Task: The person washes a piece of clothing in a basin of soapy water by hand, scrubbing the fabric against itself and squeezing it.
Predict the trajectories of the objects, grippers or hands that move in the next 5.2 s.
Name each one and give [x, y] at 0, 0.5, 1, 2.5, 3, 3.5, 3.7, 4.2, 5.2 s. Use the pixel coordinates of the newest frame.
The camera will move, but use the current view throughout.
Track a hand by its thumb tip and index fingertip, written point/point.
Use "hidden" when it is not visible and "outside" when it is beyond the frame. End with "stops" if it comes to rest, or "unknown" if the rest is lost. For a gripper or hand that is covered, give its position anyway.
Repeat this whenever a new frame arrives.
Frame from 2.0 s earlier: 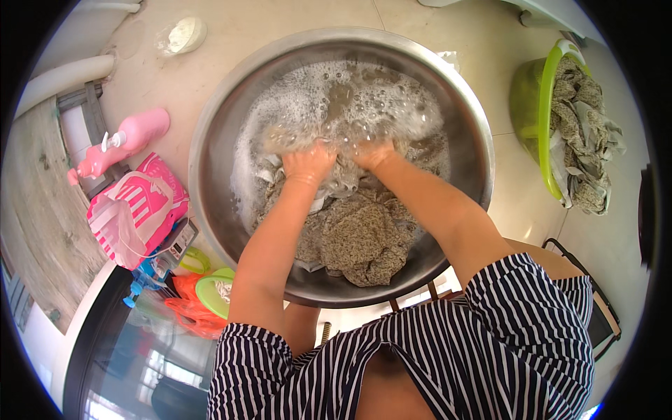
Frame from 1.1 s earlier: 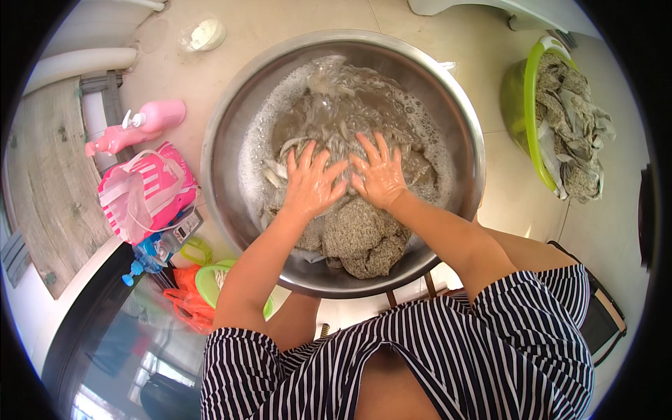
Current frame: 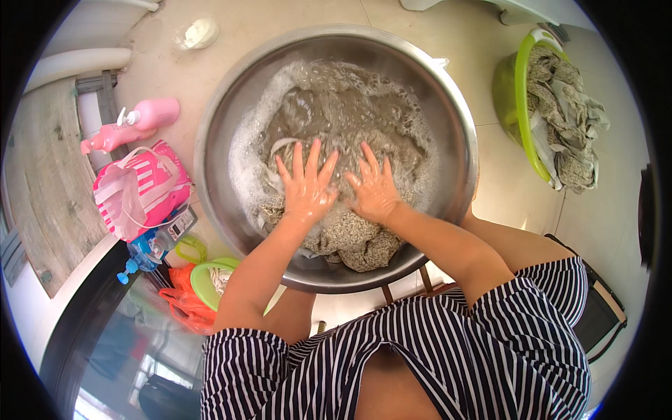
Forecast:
beige speckled cloth with a red label: [341, 189] [345, 185] [345, 191] [338, 186] [324, 183] [332, 187] [335, 171] [324, 176] [325, 179]
left hand: [331, 182]/[334, 153] [312, 120]/[302, 123] [334, 204]/[336, 184] [283, 179]/[293, 155] [310, 170]/[301, 135] [293, 120]/[283, 119] [278, 112]/[276, 119] [310, 154]/[307, 130] [313, 190]/[320, 166]
right hand: [344, 196]/[346, 169] [326, 125]/[339, 101] [342, 196]/[335, 162] [394, 113]/[384, 112] [317, 163]/[305, 129] [334, 101]/[324, 100] [297, 98]/[306, 97] [325, 161]/[321, 129] [323, 189]/[317, 154]

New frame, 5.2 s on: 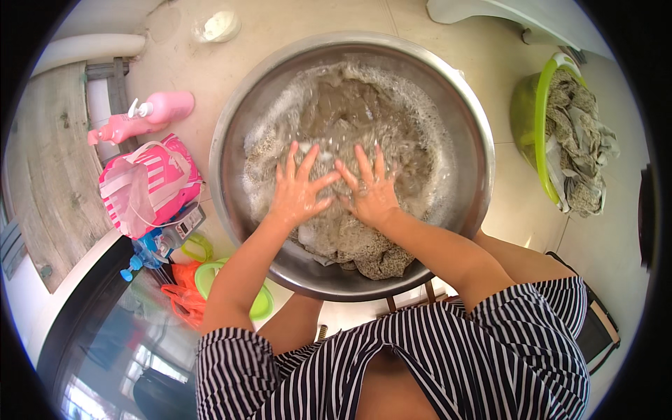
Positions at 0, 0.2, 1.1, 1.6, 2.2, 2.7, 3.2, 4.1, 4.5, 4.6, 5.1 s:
beige speckled cloth with a red label: [341, 187] [347, 188] [340, 184] [342, 187] [351, 193] [353, 189] [354, 177] [356, 177] [338, 200] [347, 191] [355, 171]
left hand: [328, 197]/[338, 173] [326, 174]/[330, 145] [339, 164]/[322, 124] [334, 110]/[313, 101] [342, 179]/[333, 155] [315, 145]/[311, 140] [355, 158]/[324, 144] [360, 109]/[352, 102] [409, 220]/[403, 218] [370, 205]/[359, 181] [378, 123]/[358, 99]
right hand: [339, 197]/[335, 161] [342, 171]/[337, 136] [332, 199]/[340, 169] [325, 160]/[336, 153] [360, 229]/[352, 207] [347, 141]/[346, 125] [410, 156]/[402, 155] [382, 94]/[387, 105] [387, 151]/[386, 122] [365, 200]/[356, 159] [390, 123]/[396, 116]

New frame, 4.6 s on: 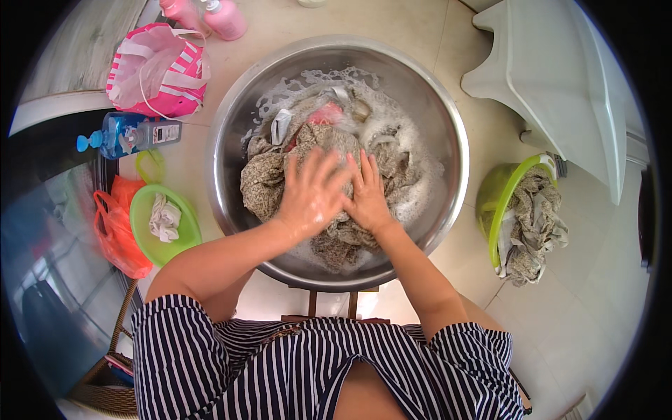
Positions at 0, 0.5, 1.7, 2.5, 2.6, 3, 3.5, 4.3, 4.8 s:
beige speckled cloth with a red label: [328, 176] [330, 171] [328, 165] [313, 180] [317, 185] [326, 175] [328, 175] [325, 175] [323, 172]
left hand: [344, 196]/[346, 170] [374, 139]/[367, 113] [343, 135]/[328, 135] [266, 144]/[258, 129] [293, 145]/[289, 118] [324, 133]/[325, 115] [324, 98]/[317, 105] [301, 141]/[304, 129] [239, 124]/[251, 96]
right hand: [336, 194]/[348, 154] [377, 147]/[384, 145] [344, 147]/[347, 157] [346, 164]/[352, 156] [359, 173]/[365, 164] [332, 133]/[335, 109] [339, 93]/[344, 102] [323, 130]/[332, 124] [293, 93]/[313, 77]

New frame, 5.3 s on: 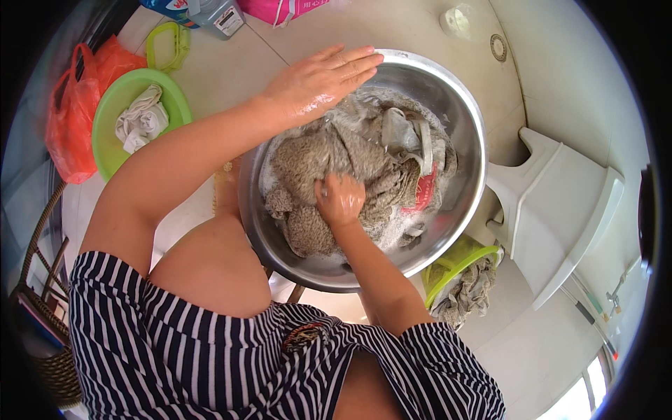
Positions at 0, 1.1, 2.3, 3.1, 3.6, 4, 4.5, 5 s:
beige speckled cloth with a red label: [346, 173] [344, 173] [344, 178] [351, 175] [351, 173] [360, 176] [354, 180] [359, 181]
left hand: [338, 82]/[371, 65] [342, 85]/[368, 74] [336, 84]/[362, 79] [345, 84]/[368, 79] [343, 84]/[365, 78] [343, 178]/[367, 143] [335, 132]/[356, 124] [413, 140]/[412, 124]
right hand: [318, 181]/[328, 180] [332, 169]/[334, 149] [360, 125]/[369, 126] [328, 180]/[342, 172] [383, 145]/[384, 158] [335, 212]/[341, 214] [418, 126]/[421, 123] [363, 174]/[373, 154]

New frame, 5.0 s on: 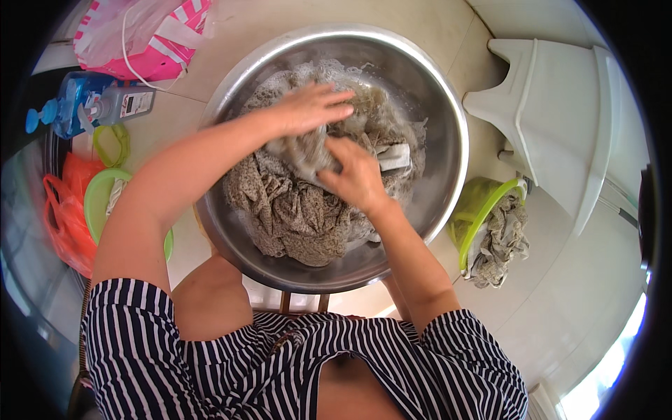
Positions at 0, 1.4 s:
left hand: [353, 112]/[353, 95] [306, 169]/[319, 136]

